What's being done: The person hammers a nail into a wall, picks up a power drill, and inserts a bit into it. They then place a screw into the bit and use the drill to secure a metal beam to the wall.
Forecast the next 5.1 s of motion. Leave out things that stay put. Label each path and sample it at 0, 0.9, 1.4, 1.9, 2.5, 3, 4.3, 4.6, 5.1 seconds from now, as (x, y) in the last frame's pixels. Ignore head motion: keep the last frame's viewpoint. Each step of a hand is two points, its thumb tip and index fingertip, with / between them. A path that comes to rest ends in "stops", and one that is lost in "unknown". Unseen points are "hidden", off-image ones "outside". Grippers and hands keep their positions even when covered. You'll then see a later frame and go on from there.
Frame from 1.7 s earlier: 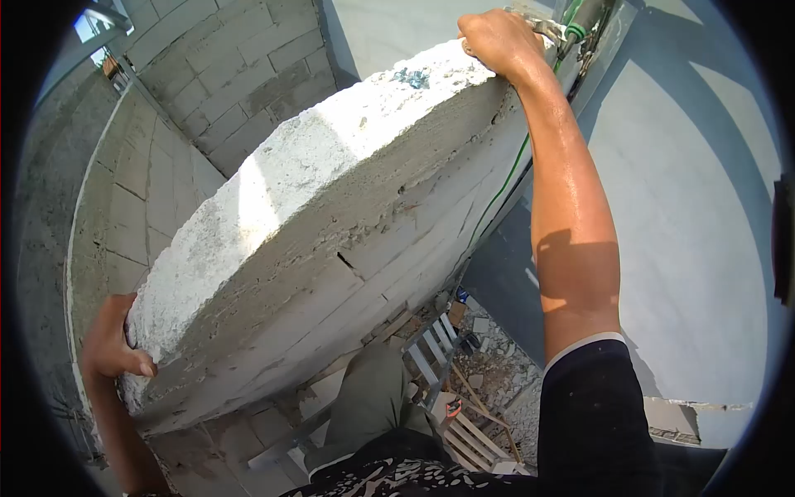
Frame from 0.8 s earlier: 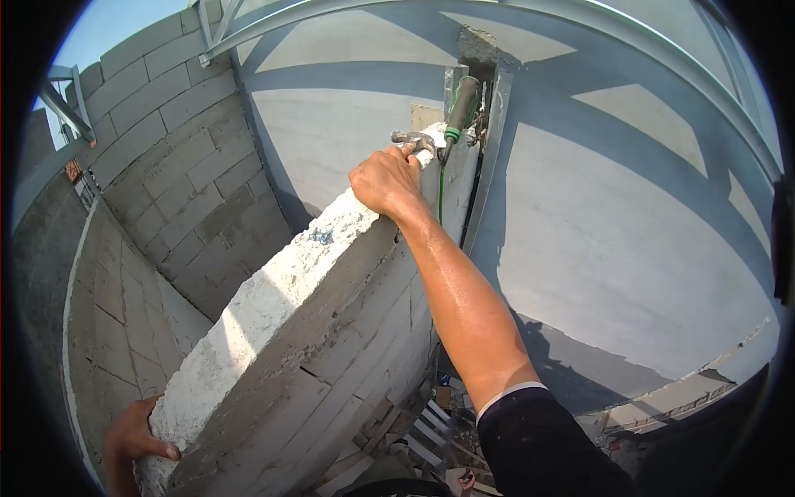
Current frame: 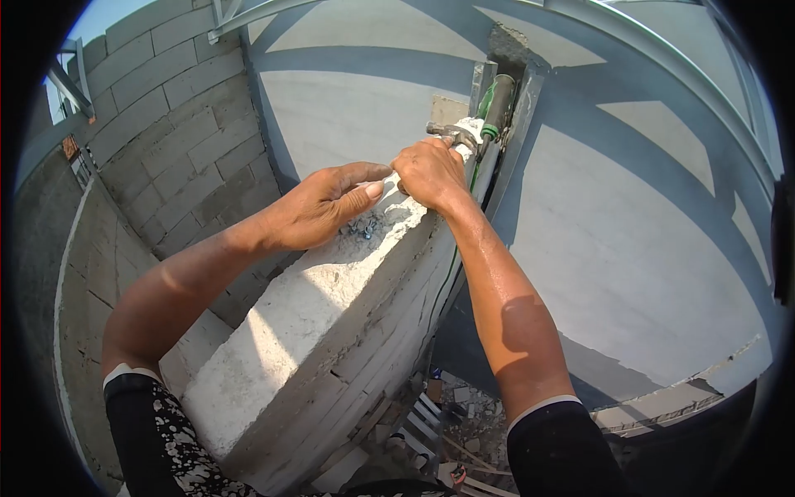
claw hammer with wooden handle: (450, 135) (437, 132) (399, 171) (368, 106) (144, 259) hidden hidden hidden hidden
left hand: (384, 189)/(385, 176) (371, 290)/(385, 187) (388, 169)/(404, 133) (345, 138)/(326, 124) (164, 290)/(151, 273) unknown
right hand: (403, 170)/(401, 179) (420, 132)/(430, 106) (379, 197)/(403, 143) (375, 172)/(405, 183) (381, 164)/(410, 173) (384, 158)/(407, 163) (387, 163)/(394, 176) (390, 164)/(393, 168) (458, 109)/(469, 93)

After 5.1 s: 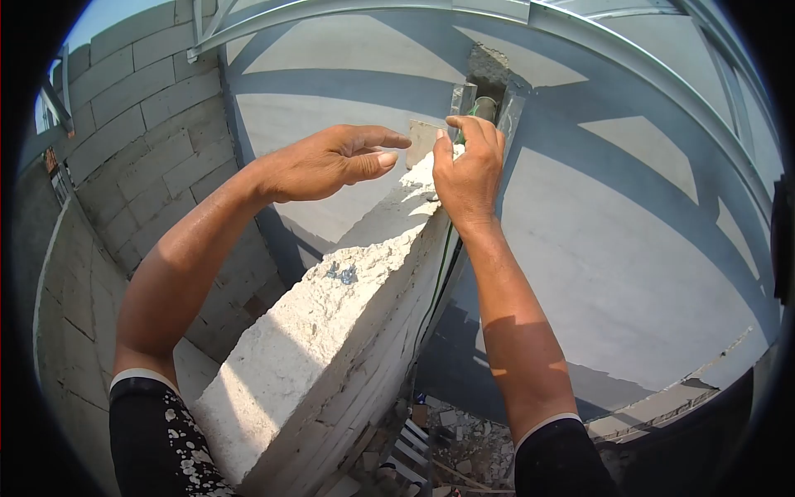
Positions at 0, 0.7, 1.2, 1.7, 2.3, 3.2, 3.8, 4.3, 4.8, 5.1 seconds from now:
green corded power drill: (482, 112) (483, 117) (568, 156) (604, 298) (598, 360) (552, 375) (525, 370) (512, 361) (513, 358) (550, 313)
small bluish screw: hidden hidden hidden hidden (351, 269) (406, 215) (431, 239) (438, 233) (435, 228) (533, 165)
left hand: (400, 160)/(402, 151) (410, 214)/(386, 224) (409, 214)/(378, 223) (399, 219)/(379, 209) (338, 285)/(361, 257) (409, 229)/(402, 214) (442, 238)/(433, 236) (448, 230)/(436, 232) (447, 199)/(444, 213) (442, 271)/(417, 179)
right hand: (442, 136)/(453, 118) (474, 137)/(495, 133) (547, 200)/(557, 189) (606, 341)/(607, 306) (594, 409)/(603, 356) (565, 431)/(572, 364) (540, 423)/(544, 355) (529, 414)/(526, 349) (539, 399)/(528, 346) (584, 337)/(549, 305)

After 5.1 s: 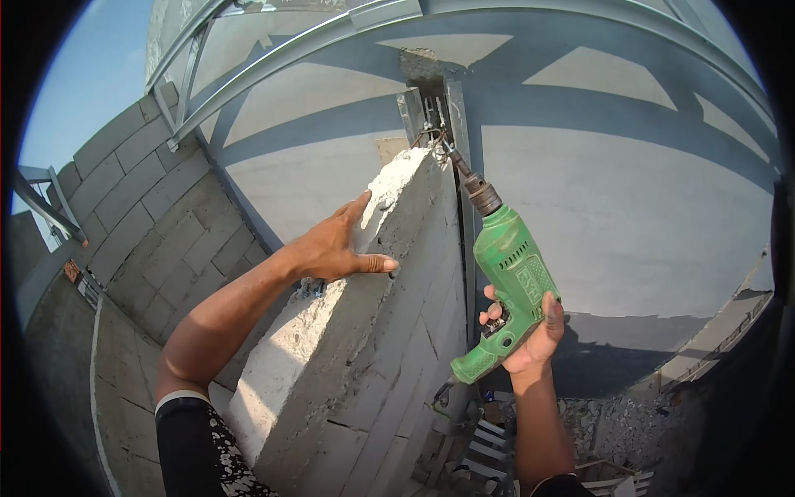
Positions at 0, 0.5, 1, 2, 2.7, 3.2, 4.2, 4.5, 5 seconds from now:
green corded power drill: (513, 276) (478, 162) (443, 116) (434, 104) stops
small bluish screw: (445, 145) (444, 53) (421, 35) (413, 27) stops
left hand: (394, 267)/(363, 197) (382, 256)/(354, 196) stops
right hand: (558, 290)/(514, 268) (512, 165)/(475, 154) (469, 117)/(437, 110) (461, 107)/(431, 99) stops

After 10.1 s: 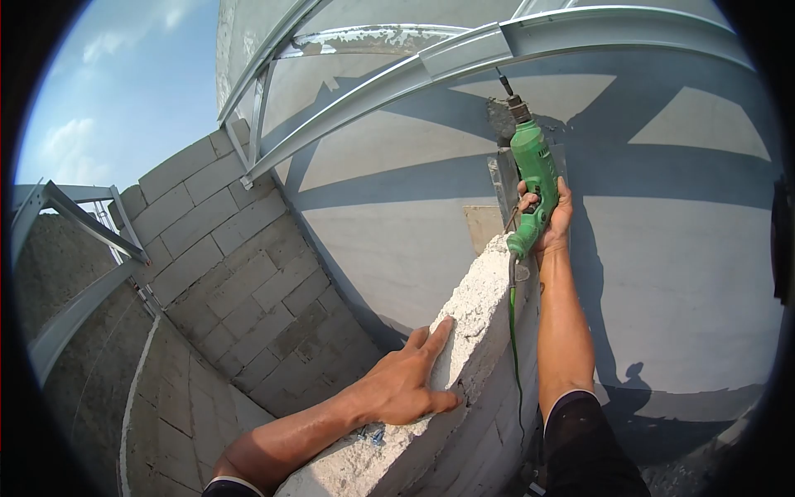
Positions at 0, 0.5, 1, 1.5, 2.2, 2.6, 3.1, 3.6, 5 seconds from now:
green corded power drill: (534, 170) (534, 171) (583, 198) (666, 379) hidden hidden hidden hidden outside
left hand: (455, 400)/(441, 321) (452, 402)/(439, 323) (448, 400)/(435, 318) (448, 400)/(437, 319) (469, 377)/(441, 323) (395, 421)/(394, 384) (378, 450)/(365, 440) (376, 445)/(362, 437) (385, 468)/(390, 457)
right hand: (563, 177)/(531, 172) (562, 177)/(531, 170) (610, 200)/(585, 191) (693, 392)/(667, 373) unknown

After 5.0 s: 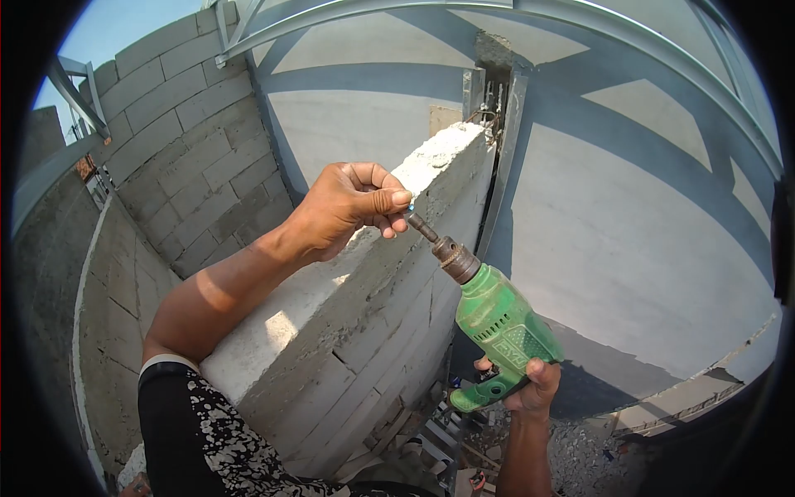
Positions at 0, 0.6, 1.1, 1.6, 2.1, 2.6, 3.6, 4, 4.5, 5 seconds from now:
green corded power drill: (506, 329) (500, 324) (499, 325) (500, 324) (540, 305) (563, 223) (510, 94) (505, 88) stops
small bluish screw: (410, 207) (407, 213) (403, 215) (406, 216) (479, 174) (544, 109) (510, 21) (504, 15) stops
left hand: (406, 193)/(402, 197) (408, 196)/(397, 201) (406, 203)/(396, 207) (413, 206)/(403, 214) (415, 182)/(387, 160) (454, 191)/(437, 144) (438, 190)/(436, 144) stops
right hand: (538, 361)/(513, 320) (525, 357)/(514, 316) (531, 355)/(508, 314) (532, 351)/(509, 313) (570, 337)/(537, 304) (592, 243)/(565, 221) (532, 103)/(508, 89) stops

